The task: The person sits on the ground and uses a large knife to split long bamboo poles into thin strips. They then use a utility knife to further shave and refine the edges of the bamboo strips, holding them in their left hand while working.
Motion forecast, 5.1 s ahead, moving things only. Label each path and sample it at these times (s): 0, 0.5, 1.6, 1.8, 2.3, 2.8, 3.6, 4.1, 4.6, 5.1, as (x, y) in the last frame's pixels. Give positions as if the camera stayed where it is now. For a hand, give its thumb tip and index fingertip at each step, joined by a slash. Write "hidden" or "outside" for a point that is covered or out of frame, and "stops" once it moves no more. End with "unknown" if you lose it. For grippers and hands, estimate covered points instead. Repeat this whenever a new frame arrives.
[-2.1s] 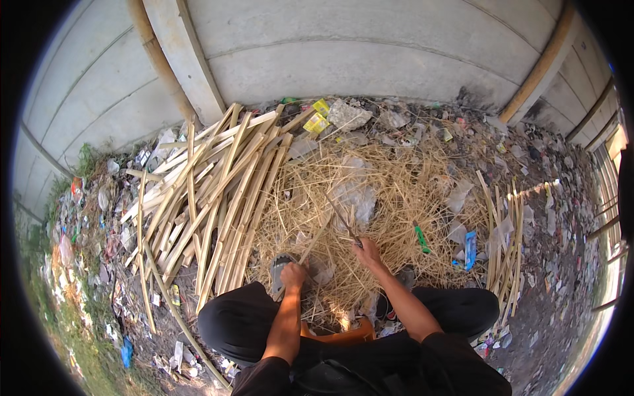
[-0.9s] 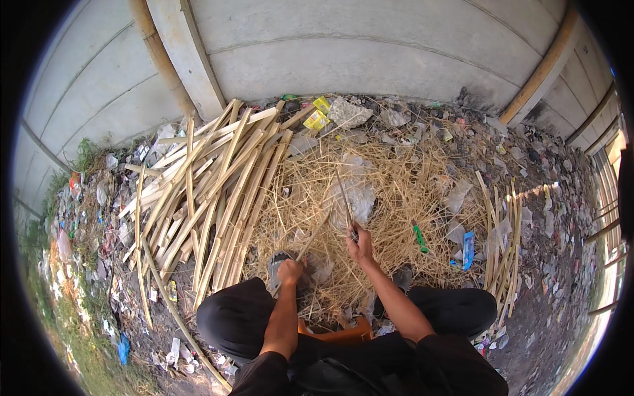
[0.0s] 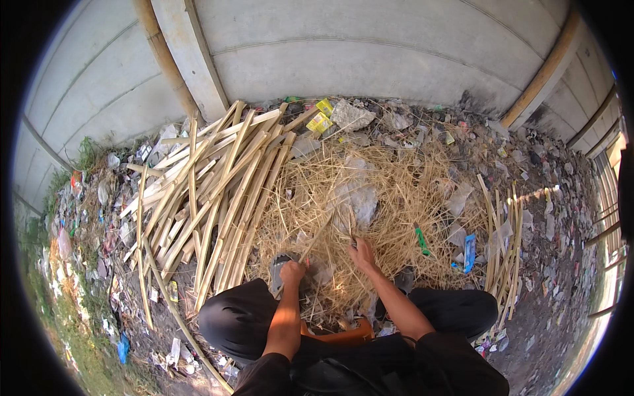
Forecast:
large knife (machete): (351, 226) (347, 232) (348, 221) (354, 183) (340, 237) (349, 227) (330, 211) (338, 215) (337, 226) (338, 229)
right hand: (348, 243)/(351, 242) (350, 245)/(356, 247) (345, 244)/(349, 244) (345, 221)/(344, 219) (344, 251)/(349, 245) (347, 245)/(351, 253) (336, 220)/(336, 226) (340, 223)/(345, 232) (346, 234)/(355, 252) (346, 240)/(349, 245)

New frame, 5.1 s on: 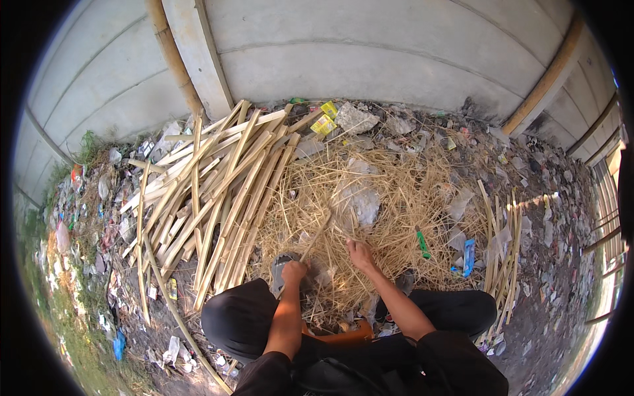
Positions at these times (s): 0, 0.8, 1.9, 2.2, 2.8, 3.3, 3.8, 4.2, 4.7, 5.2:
large knife (machete): (342, 230) (342, 225) (468, 98) (474, 92) (451, 83) (414, 106) (441, 106) (445, 105) (412, 103) (390, 119)
pointed bamboo strip: (303, 258) (304, 257) (316, 208) (317, 222) (318, 233) (313, 237) (310, 242) (310, 240) (311, 234) (310, 233)
left hand: (309, 261)/(297, 267) (308, 252)/(292, 258) (337, 233)/(311, 229) (336, 247)/(309, 241) (337, 250)/(299, 261) (326, 256)/(294, 261) (325, 267)/(294, 269) (324, 262)/(295, 265) (329, 245)/(298, 258) (328, 243)/(298, 254)
right hand: (350, 241)/(351, 246) (343, 233)/(350, 249) (447, 149)/(445, 153) (441, 168)/(459, 169) (431, 174)/(447, 170) (421, 185)/(429, 179) (433, 185)/(444, 180) (431, 184)/(442, 179) (422, 184)/(434, 168) (416, 186)/(429, 175)

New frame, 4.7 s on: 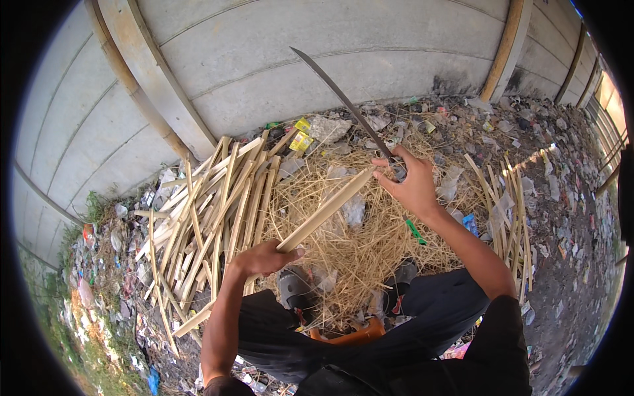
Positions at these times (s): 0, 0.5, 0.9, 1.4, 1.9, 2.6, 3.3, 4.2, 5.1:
large knife (machete): (347, 102) (332, 123) (325, 135) (346, 125) (350, 181) (334, 242) (329, 215) (325, 219) (326, 236)
pointed bamboo strip: (288, 244) (289, 243) (289, 244) (290, 242) (269, 245) (298, 269) (295, 272) stops
left hand: (305, 250)/(283, 267) (305, 249)/(285, 264) (306, 251)/(284, 266) (306, 247)/(286, 261) (274, 244)/(271, 259) (302, 269)/(296, 271) (301, 271)/(294, 272) (299, 272)/(293, 279) (300, 277)/(292, 285)
right hand: (377, 174)/(387, 156) (376, 178)/(385, 163) (371, 182)/(380, 169) (373, 174)/(383, 170) (353, 187)/(364, 198) (342, 256)/(348, 269) (345, 243)/(350, 261) (333, 235)/(335, 247) (334, 249)/(347, 264)

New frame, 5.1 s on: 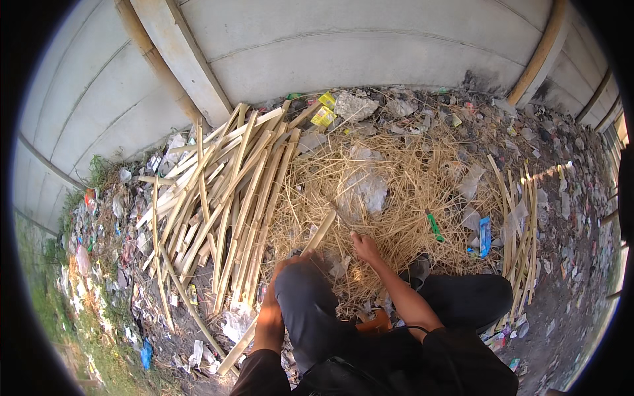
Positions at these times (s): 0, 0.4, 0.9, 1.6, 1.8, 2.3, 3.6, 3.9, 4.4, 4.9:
large knife (machete): (344, 220) (346, 209) (395, 175) (521, 177) (538, 192) (550, 188) (484, 158) (479, 162) (467, 164) (408, 203)
pointed bamboo strip: (304, 254) (256, 250) (279, 218) (390, 203) (394, 197) (371, 271) (368, 293) (375, 293) (281, 203) (299, 201)
left hand: (312, 260)/(301, 267) (303, 229)/(285, 245) (348, 178)/(322, 200) (441, 196)/(418, 176) (432, 206)/(402, 179) (382, 288)/(350, 266) (359, 304)/(358, 326) (368, 302)/(363, 322) (297, 209)/(275, 214) (339, 182)/(324, 189)
right hand: (351, 234)/(361, 252) (353, 222)/(356, 237) (396, 211)/(387, 225) (487, 199)/(475, 211) (500, 201)/(492, 200) (494, 213)/(500, 224) (429, 214)/(448, 216) (434, 211)/(452, 215) (449, 195)/(436, 207) (396, 223)/(395, 235)

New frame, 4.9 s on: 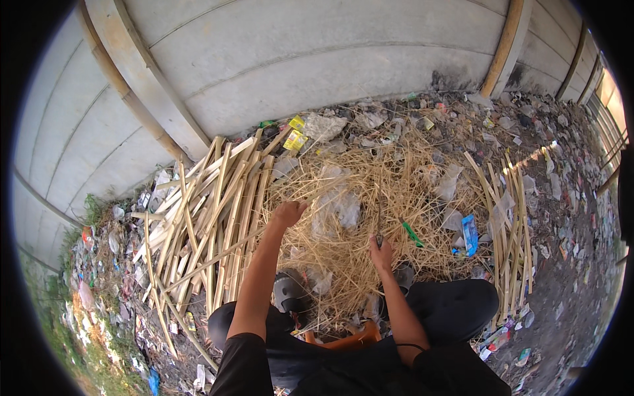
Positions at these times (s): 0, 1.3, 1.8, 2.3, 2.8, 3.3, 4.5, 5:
large knife (machete): (379, 213) (348, 207) (363, 212) (340, 231) (325, 225) (328, 219) (328, 229) (331, 241)
pointed bamboo strip: (272, 226) (296, 244) (291, 255) (280, 266) (279, 273) (277, 273) (255, 273) (258, 277)
left hand: (307, 203)/(295, 212) (310, 236)/(298, 237) (302, 239)/(297, 251) (293, 252)/(282, 274) (291, 260)/(284, 280) (291, 258)/(282, 279) (289, 247)/(278, 261) (290, 248)/(279, 268)
right hand: (370, 234)/(372, 246) (359, 219)/(364, 237) (364, 226)/(367, 242) (345, 243)/(354, 257) (343, 247)/(349, 262) (341, 244)/(345, 259) (342, 247)/(349, 262) (338, 257)/(347, 274)

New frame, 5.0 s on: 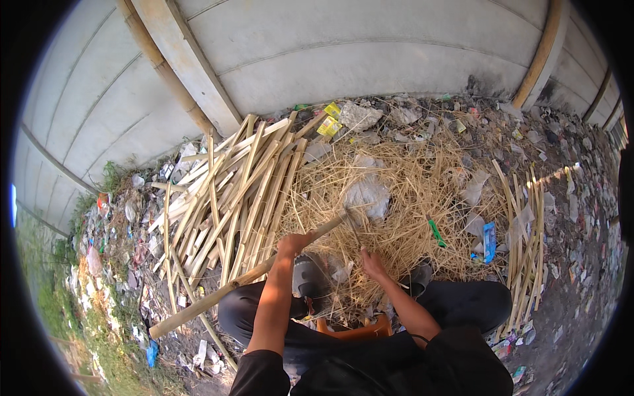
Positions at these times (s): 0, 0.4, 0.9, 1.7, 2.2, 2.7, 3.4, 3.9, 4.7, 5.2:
large knife (machete): (355, 231) (358, 228) (351, 230) (353, 203) (359, 206) (351, 229) (353, 196) (350, 201) (348, 226) (347, 228)
pointed bamboo strip: (277, 258) (275, 252) (277, 261) (290, 258) (293, 257) (287, 258) (290, 255) (290, 256) (302, 266) (304, 268)
left hand: (314, 233)/(300, 252) (312, 241)/(302, 238) (310, 241)/(301, 253) (313, 243)/(303, 259) (309, 244)/(304, 257) (306, 244)/(298, 257) (307, 242)/(302, 257) (306, 244)/(299, 257) (314, 260)/(306, 263) (315, 262)/(308, 264)
right hand: (360, 247)/(366, 265) (362, 246)/(369, 263) (358, 243)/(364, 259) (363, 235)/(362, 252) (363, 235)/(364, 252) (361, 244)/(368, 264) (359, 224)/(360, 242) (361, 226)/(361, 244) (354, 239)/(363, 257) (355, 237)/(366, 255)

